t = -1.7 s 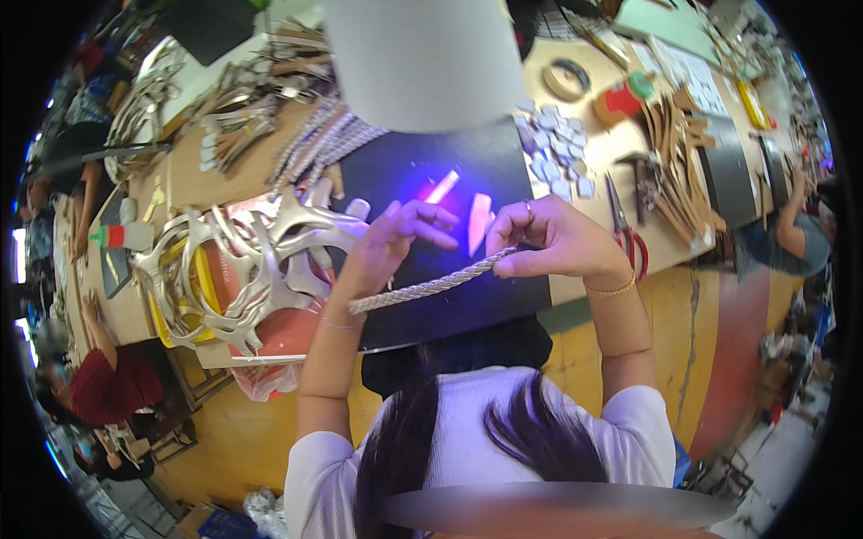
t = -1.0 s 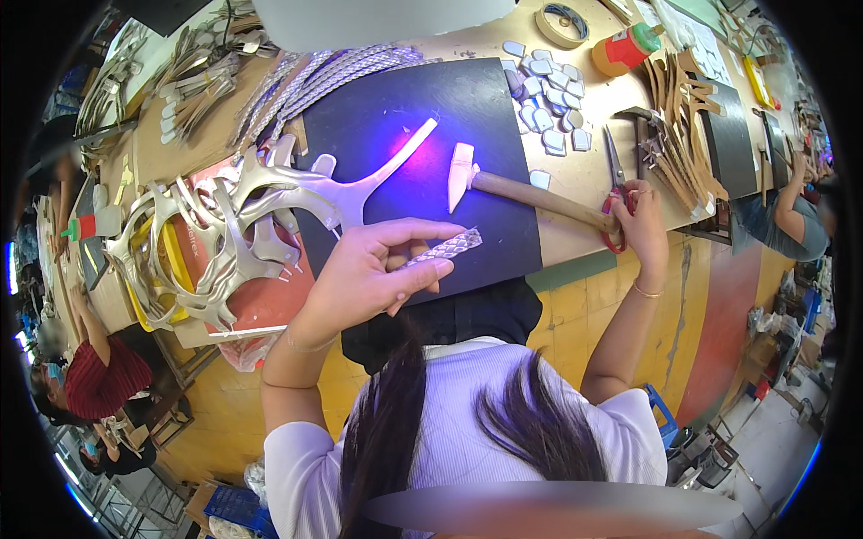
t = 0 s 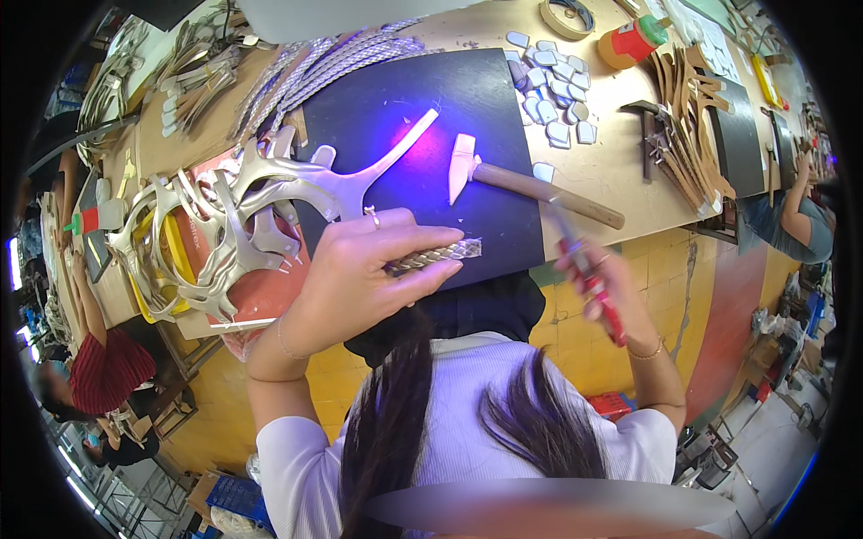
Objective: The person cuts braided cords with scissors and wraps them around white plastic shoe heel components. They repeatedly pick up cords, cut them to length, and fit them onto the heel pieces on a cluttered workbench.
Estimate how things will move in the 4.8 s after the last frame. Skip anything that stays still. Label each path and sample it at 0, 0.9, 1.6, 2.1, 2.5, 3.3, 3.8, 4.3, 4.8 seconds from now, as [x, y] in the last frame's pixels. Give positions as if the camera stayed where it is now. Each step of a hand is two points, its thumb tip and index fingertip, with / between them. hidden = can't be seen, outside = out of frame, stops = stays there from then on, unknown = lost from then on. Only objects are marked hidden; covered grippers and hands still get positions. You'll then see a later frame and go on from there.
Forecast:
braided silver cord: [425, 257] [418, 261] [413, 246] [459, 254] [459, 259] [463, 261] [471, 260] [476, 263] [394, 233]
red-handled scissors: [581, 263] [544, 296] [561, 281] [513, 280] [512, 275] [522, 273] [535, 265] [533, 270] [633, 230]
left hand: [443, 268]/[452, 232] [437, 271]/[442, 238] [439, 255]/[439, 227] [452, 220]/[435, 203] [460, 217]/[442, 201] [468, 209]/[453, 201] [481, 212]/[469, 201] [485, 216]/[474, 202] [425, 190]/[421, 174]
right hand: [573, 306]/[566, 260] [542, 362]/[571, 313] [558, 354]/[557, 300] [502, 352]/[513, 297] [489, 347]/[515, 292] [479, 316]/[521, 294] [515, 328]/[509, 290] [502, 329]/[518, 293] [572, 260]/[605, 238]

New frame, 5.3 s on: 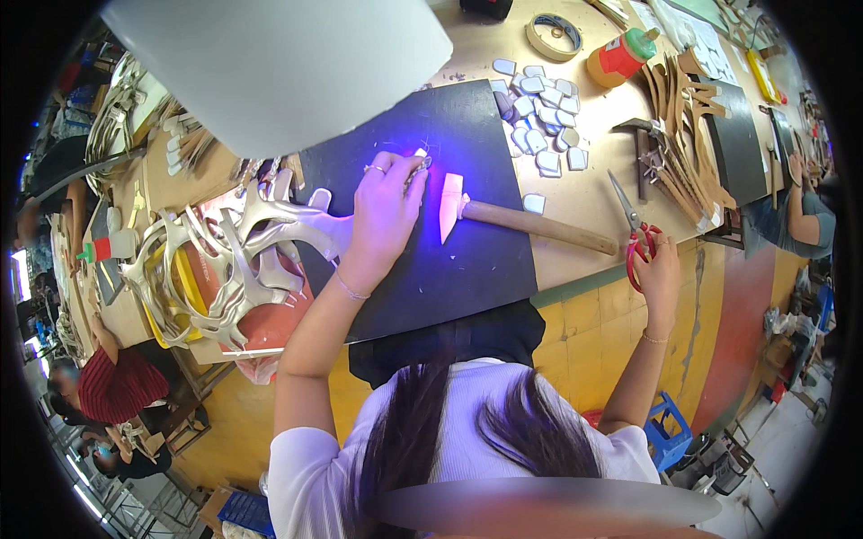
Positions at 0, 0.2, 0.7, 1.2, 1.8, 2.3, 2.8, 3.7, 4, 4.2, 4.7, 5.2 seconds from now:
braided silver cord: [411, 175] [402, 187] [381, 218] [360, 248] [369, 252] [374, 252] [366, 250] [370, 244] [372, 243] [372, 245] [370, 248] [363, 253]
red-handled scissors: [635, 228] [626, 221] [611, 201] stops
left hand: [422, 175]/[419, 161] [420, 183]/[419, 164] [425, 183]/[425, 162] [425, 182]/[425, 165] [429, 185]/[426, 171] [438, 186]/[432, 169] [428, 216]/[426, 184] [438, 209]/[430, 176] [437, 210]/[429, 177] [432, 215]/[427, 183] [433, 213]/[427, 185] [424, 199]/[422, 183]
right hand: [631, 247]/[650, 238] [629, 248]/[644, 231] [617, 203]/[629, 189] [451, 170]/[443, 155] [446, 170]/[441, 155] [440, 171]/[424, 154] [446, 178]/[427, 161] [446, 173]/[432, 160] [440, 175]/[432, 158] [438, 173]/[434, 157] [437, 173]/[433, 157] [427, 175]/[427, 160]

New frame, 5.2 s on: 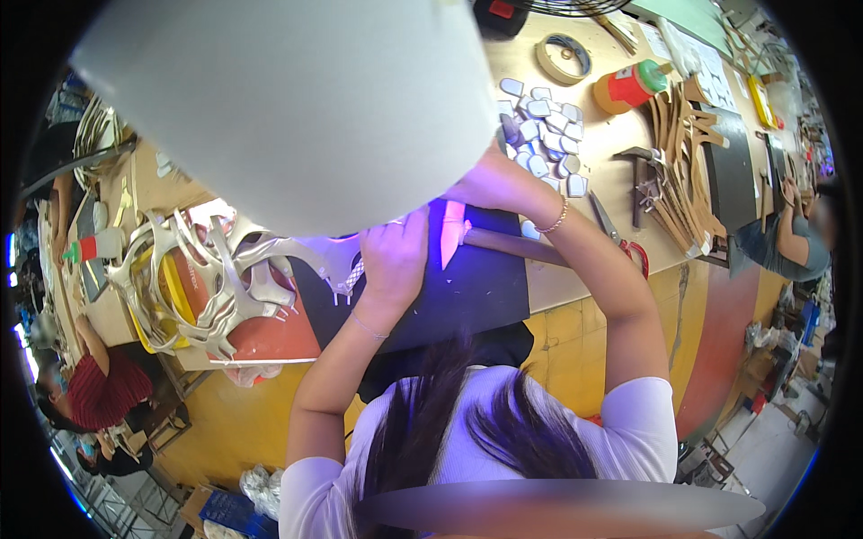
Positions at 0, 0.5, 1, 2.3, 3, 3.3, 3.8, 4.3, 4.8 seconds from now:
right hand: [426, 193]/[426, 177] [442, 151]/[444, 143] [507, 91]/[502, 88] [470, 165]/[461, 155] [444, 188]/[442, 176] stops

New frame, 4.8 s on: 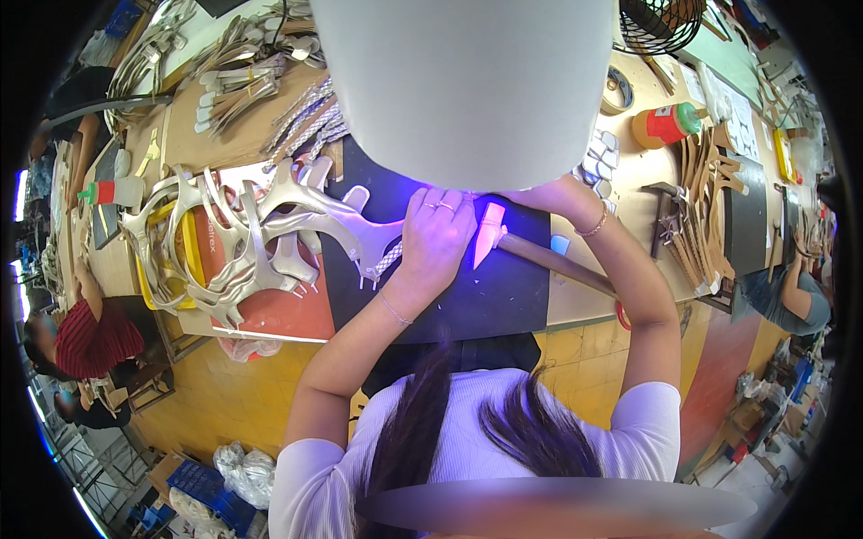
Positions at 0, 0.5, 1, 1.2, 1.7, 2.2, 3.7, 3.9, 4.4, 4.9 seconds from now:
hammer with a light wooden handle: [547, 259] [547, 259] [547, 259] [547, 259] [547, 259] [547, 259] [555, 243] [555, 229] [550, 230] [547, 232]
left hand: [469, 214]/[466, 202] [466, 221]/[466, 199] [462, 228]/[470, 196] [462, 232]/[471, 197] [464, 233]/[472, 198] [467, 235]/[470, 201] [467, 227]/[470, 195] [466, 226]/[467, 195] [467, 223]/[467, 196] [460, 219]/[465, 193]
right hand: [479, 188]/[480, 175] [480, 192]/[478, 175] [482, 196]/[480, 179] [481, 197]/[479, 179] [485, 195]/[480, 173] [510, 206]/[486, 189] [526, 243]/[525, 215] [526, 218]/[522, 187] [522, 214]/[519, 178] [519, 217]/[518, 180]

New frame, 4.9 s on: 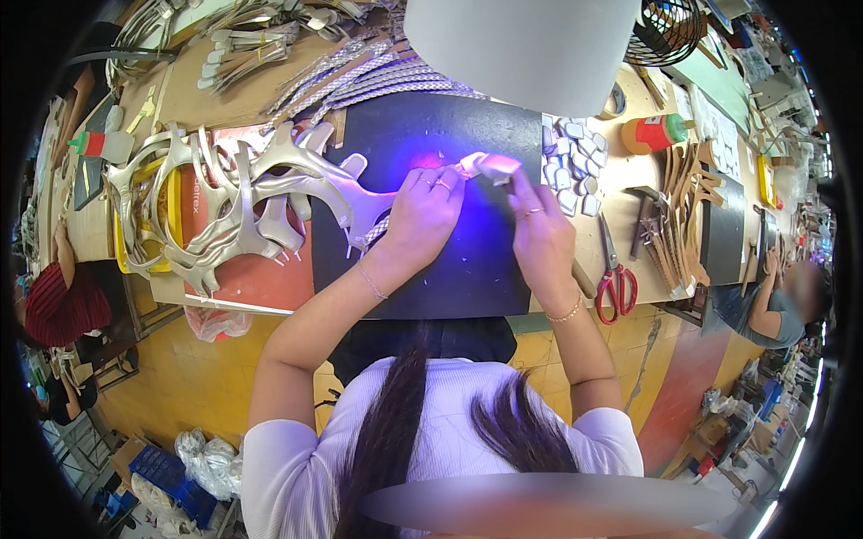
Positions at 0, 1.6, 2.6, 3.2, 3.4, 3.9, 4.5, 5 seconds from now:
braided silver cord: [380, 226] [378, 230] [424, 203] [440, 214] [440, 215] [443, 219] [420, 204] [429, 210]
hammer with a light wooden handle: [537, 218] [537, 197] [577, 250] [569, 258] [551, 280] [571, 296] [546, 293] [554, 289]
branched silver shoe piece: [361, 209] [361, 209] [371, 213] [387, 228] [388, 229] [391, 224] [365, 305] [374, 317]
small silver tab: [473, 163] [473, 163] [482, 159] [510, 240] [506, 252] [507, 254] hidden hidden
left hand: [451, 200]/[458, 175] [447, 199]/[457, 175] [349, 207]/[397, 194] [387, 240]/[386, 213] [385, 243]/[383, 214] [386, 241]/[387, 211] [446, 252]/[471, 227] [449, 256]/[476, 237]
right hand: [511, 201]/[515, 164] [500, 180]/[501, 138] [562, 240]/[570, 210] [552, 247]/[560, 215] [530, 266]/[534, 233] [536, 284]/[547, 252] [520, 279]/[517, 246] [530, 278]/[527, 245]

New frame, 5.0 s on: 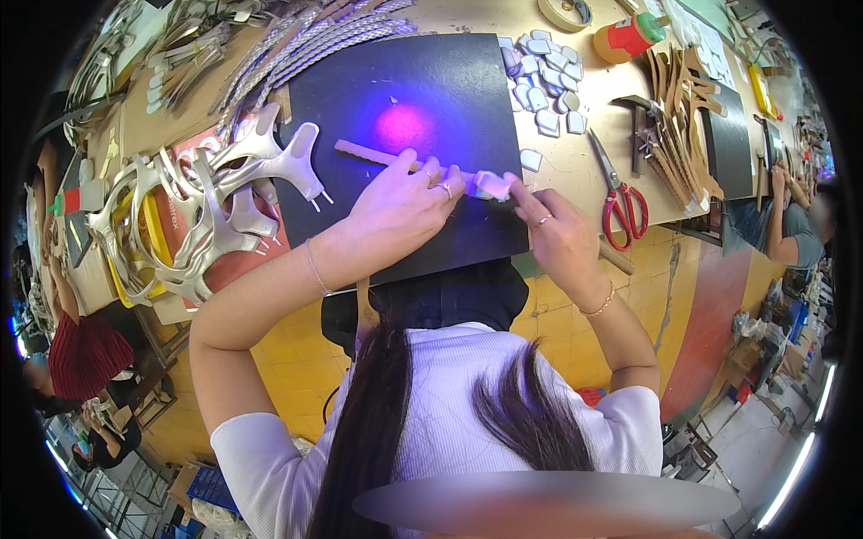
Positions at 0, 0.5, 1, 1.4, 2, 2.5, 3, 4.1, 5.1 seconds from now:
hammer with a light wooden handle: [550, 218] [573, 222] [549, 221] [563, 230] [572, 221] [553, 208] [572, 200] [550, 228] [538, 126]
branched silver shoe piece: [363, 286] [364, 288] [364, 287] [364, 289] [365, 288] [365, 286] [365, 287] [363, 285] [359, 193]
left hand: [430, 205]/[455, 179] [429, 207]/[451, 180] [428, 205]/[451, 180] [428, 207]/[449, 181] [428, 208]/[453, 179] [430, 207]/[452, 178] [430, 207]/[454, 179] [430, 209]/[449, 187] [356, 206]/[351, 209]
right hand: [522, 212]/[509, 175] [531, 215]/[523, 175] [532, 220]/[512, 183] [538, 222]/[517, 188] [538, 214]/[522, 176] [530, 207]/[518, 170] [540, 199]/[532, 168] [521, 226]/[504, 197] [501, 120]/[490, 85]

